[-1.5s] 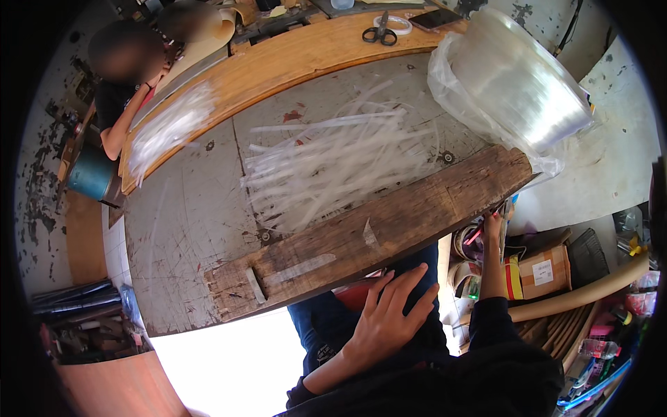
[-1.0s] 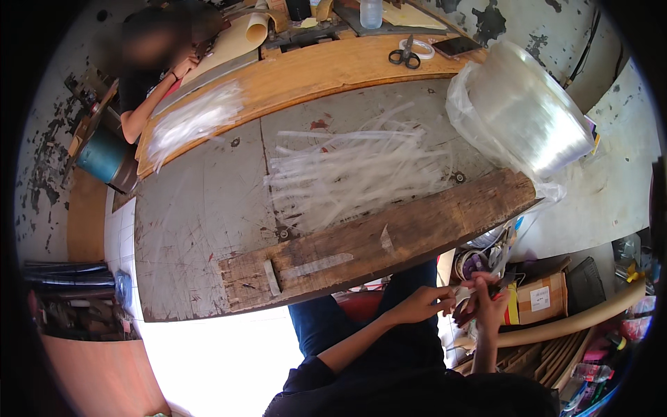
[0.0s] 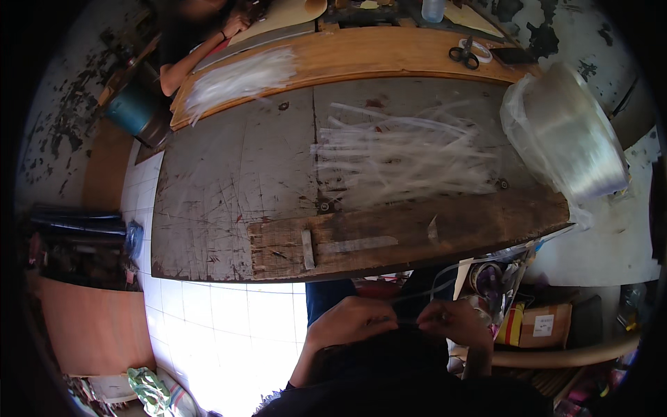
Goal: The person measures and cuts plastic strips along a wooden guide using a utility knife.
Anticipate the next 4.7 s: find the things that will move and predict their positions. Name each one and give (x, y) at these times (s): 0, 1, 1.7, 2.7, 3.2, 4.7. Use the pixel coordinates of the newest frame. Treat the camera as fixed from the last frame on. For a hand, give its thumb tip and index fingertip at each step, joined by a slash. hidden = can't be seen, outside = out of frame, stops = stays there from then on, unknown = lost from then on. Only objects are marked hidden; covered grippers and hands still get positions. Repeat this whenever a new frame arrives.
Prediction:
red and black utility knife: (446, 317) (544, 268) (526, 277) (457, 292) (443, 275) (387, 226)
bunch of clear plastic strips: (407, 322) (418, 303) (422, 301) (430, 306) (412, 292) (352, 250)
left hand: (394, 324)/(392, 318) (328, 325)/(322, 320) (354, 318)/(344, 315) (419, 312)/(409, 305) (403, 301)/(391, 296) (338, 281)/(329, 254)
right hand: (420, 331)/(421, 315) (530, 269)/(534, 266) (507, 282)/(508, 271) (434, 315)/(427, 298) (414, 296)/(415, 279) (364, 248)/(375, 250)

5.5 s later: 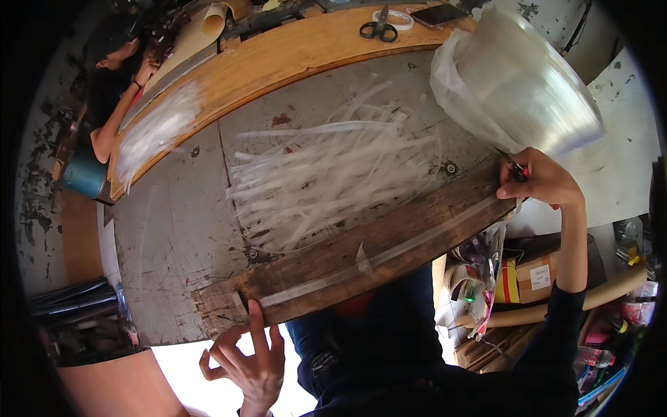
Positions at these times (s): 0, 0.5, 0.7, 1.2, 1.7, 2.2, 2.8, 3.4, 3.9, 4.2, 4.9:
red and black utility knife: (519, 172) (516, 176) (513, 176) (554, 179) (469, 264) (466, 258) (462, 262) (460, 250) (517, 265) (517, 253) (474, 243)
bunch of clear plastic strips: (384, 256) (381, 255) (396, 247) (362, 270) (361, 272) (358, 276) (344, 282) (339, 261) (338, 265) (291, 252) hidden
left hand: (265, 324)/(248, 306) (274, 314)/(248, 297) (374, 290)/(356, 259) (429, 254)/(445, 229) (430, 257)/(445, 233) (433, 258)/(446, 237) (444, 251)/(445, 237) (436, 245)/(442, 221) (423, 227)/(435, 211) (388, 131)/(408, 113) (321, 328)/(325, 318)
right hand: (498, 196)/(511, 191) (496, 196)/(511, 193) (494, 195)/(510, 194) (516, 206)/(531, 169) (454, 284)/(470, 254) (452, 281)/(469, 261) (448, 276)/(464, 267) (450, 262)/(465, 255) (517, 239)/(514, 238) (525, 226)/(521, 223) (476, 217)/(474, 215)

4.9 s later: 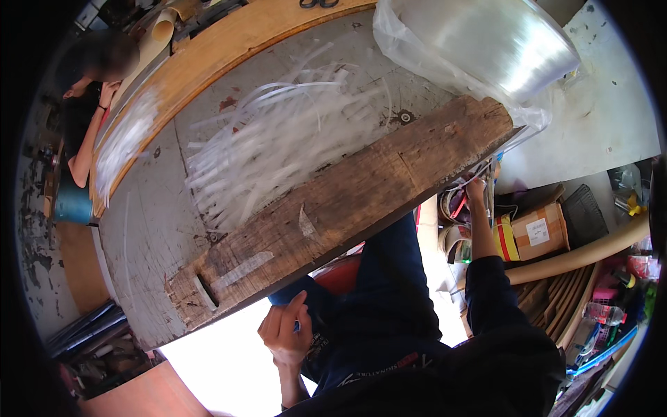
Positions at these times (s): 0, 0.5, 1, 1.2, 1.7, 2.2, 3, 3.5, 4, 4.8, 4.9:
red and black utility knife: (464, 201) (452, 257) (507, 214) (519, 256) (447, 256) (408, 281) (421, 272) (397, 280) (326, 302) (278, 245) (280, 245)
bunch of clear plastic strips: (488, 167) (456, 215) (365, 300) (362, 304) (367, 298) (370, 301) (367, 299) (338, 307) (285, 323) (255, 279) (257, 278)
left hand: (300, 306)/(301, 295) (396, 282)/(396, 258) (241, 351)/(244, 348) (242, 361)/(245, 355) (317, 331)/(314, 325) (345, 326)/(343, 321) (343, 320)/(339, 314) (315, 327)/(306, 321) (286, 329)/(264, 332) (264, 307)/(252, 307) (266, 307)/(254, 307)
right hand: (462, 174)/(460, 173) (437, 247)/(435, 245) (489, 202)/(485, 204) (498, 212)/(510, 215) (426, 275)/(428, 268) (393, 291)/(382, 268) (394, 300)/(388, 282) (373, 307)/(367, 288) (295, 328)/(293, 308) (258, 273)/(267, 272) (260, 274)/(269, 272)

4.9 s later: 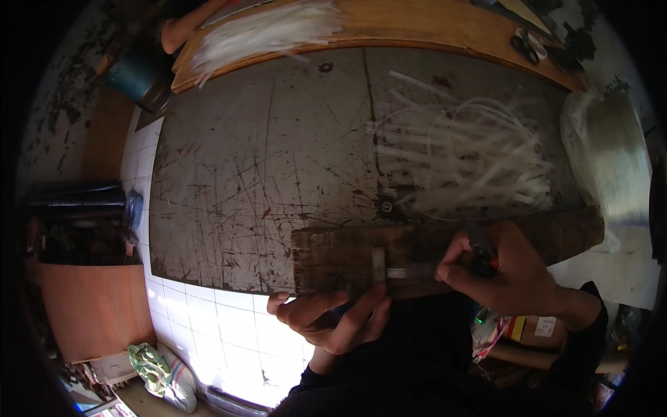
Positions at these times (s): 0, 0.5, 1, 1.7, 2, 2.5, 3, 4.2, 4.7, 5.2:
red and black utility knife: (484, 257) (475, 257) (569, 247) (592, 226) (592, 228) (587, 230) (573, 277) (537, 289) (537, 289) (561, 286)
bunch of clear plastic strips: (411, 272) (420, 271) (465, 267) (498, 253) (497, 255) (472, 256) (476, 259) (474, 269) (478, 267) (472, 261)
left hand: (380, 301)/(378, 298) (394, 300)/(395, 289) (366, 290)/(378, 277) (349, 287)/(354, 272) (372, 289)/(352, 276) (531, 276)/(544, 253) (528, 267)/(539, 249) (539, 265)/(543, 253) (545, 258)/(544, 256) (538, 264)/(553, 223)
right hand: (444, 275)/(445, 274) (440, 274)/(445, 274) (542, 265)/(544, 263) (573, 236)/(582, 237) (573, 236)/(583, 238) (570, 237)/(579, 239) (559, 279)/(580, 261) (521, 298)/(536, 294) (523, 295)/(538, 291) (547, 291)/(559, 291)

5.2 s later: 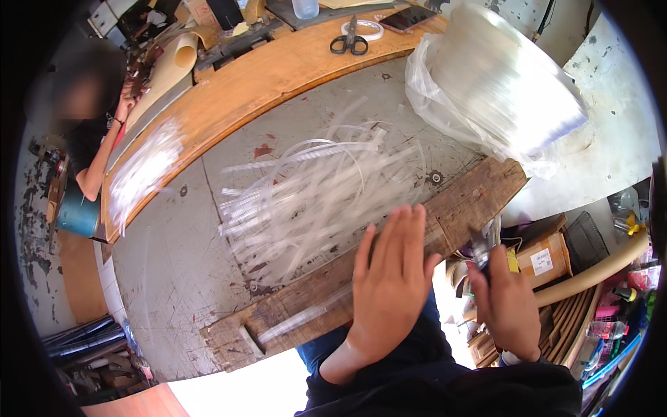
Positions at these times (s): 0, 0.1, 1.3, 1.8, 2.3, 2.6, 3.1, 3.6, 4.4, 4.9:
red and black utility knife: (483, 261) (496, 256) (477, 214) (475, 259) (496, 265) (512, 263) (460, 310) (421, 339) (431, 322) (402, 343)
bunch of clear plastic strips: hidden hidden (504, 185) (472, 250) (423, 302) (387, 346) (395, 339) (394, 344) (395, 337) (374, 353)
left hand: (430, 260)/(417, 217) (418, 262)/(406, 221) (402, 267)/(377, 225) (443, 317)/(445, 290) (374, 340)/(377, 336) (290, 397)/(290, 390) (355, 364)/(351, 357) (378, 358)/(372, 355) (379, 349)/(373, 345) (375, 360)/(363, 356)
right hand: (463, 276)/(484, 266) (475, 271)/(493, 261) (481, 197)/(485, 192) (469, 249)/(469, 248) (475, 257)/(476, 248) (503, 253)/(506, 251) (429, 325)/(430, 316) (410, 336)/(402, 321) (414, 340)/(410, 327) (384, 359)/(380, 341)

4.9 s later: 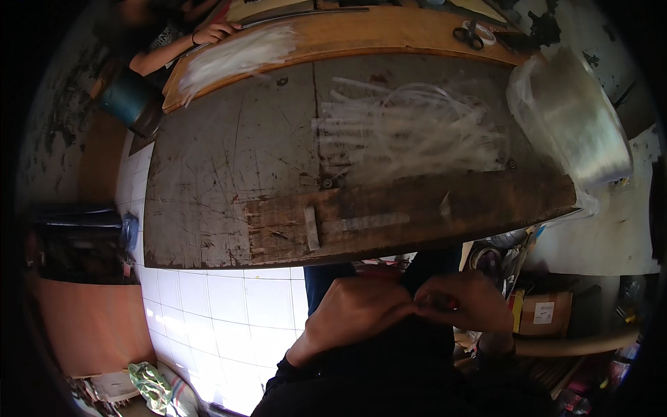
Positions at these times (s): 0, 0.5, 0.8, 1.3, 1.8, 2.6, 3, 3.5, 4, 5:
red and black utility knife: (443, 302) (410, 239) (388, 191) (387, 194) (387, 196) (377, 200) (372, 200) (371, 211) (372, 213) (522, 196)
bunch of clear plastic strips: (413, 304) (363, 270) (344, 230) (340, 225) (341, 226) (345, 230) (341, 230) (341, 236) (341, 240) (407, 236)
left hand: (412, 311)/(402, 303) (342, 266)/(324, 270) (310, 248)/(298, 247) (315, 245)/(305, 241) (314, 246)/(304, 242) (354, 259)/(332, 241) (353, 260)/(330, 241) (353, 266)/(331, 248) (355, 268)/(332, 250) (350, 276)/(326, 258)
right hand: (420, 314)/(422, 295) (387, 269)/(388, 254) (359, 228)/(368, 227) (358, 221)/(367, 225) (363, 220)/(381, 231) (359, 221)/(385, 237) (355, 222)/(386, 242) (353, 230)/(363, 230) (352, 233)/(362, 233) (491, 223)/(491, 219)

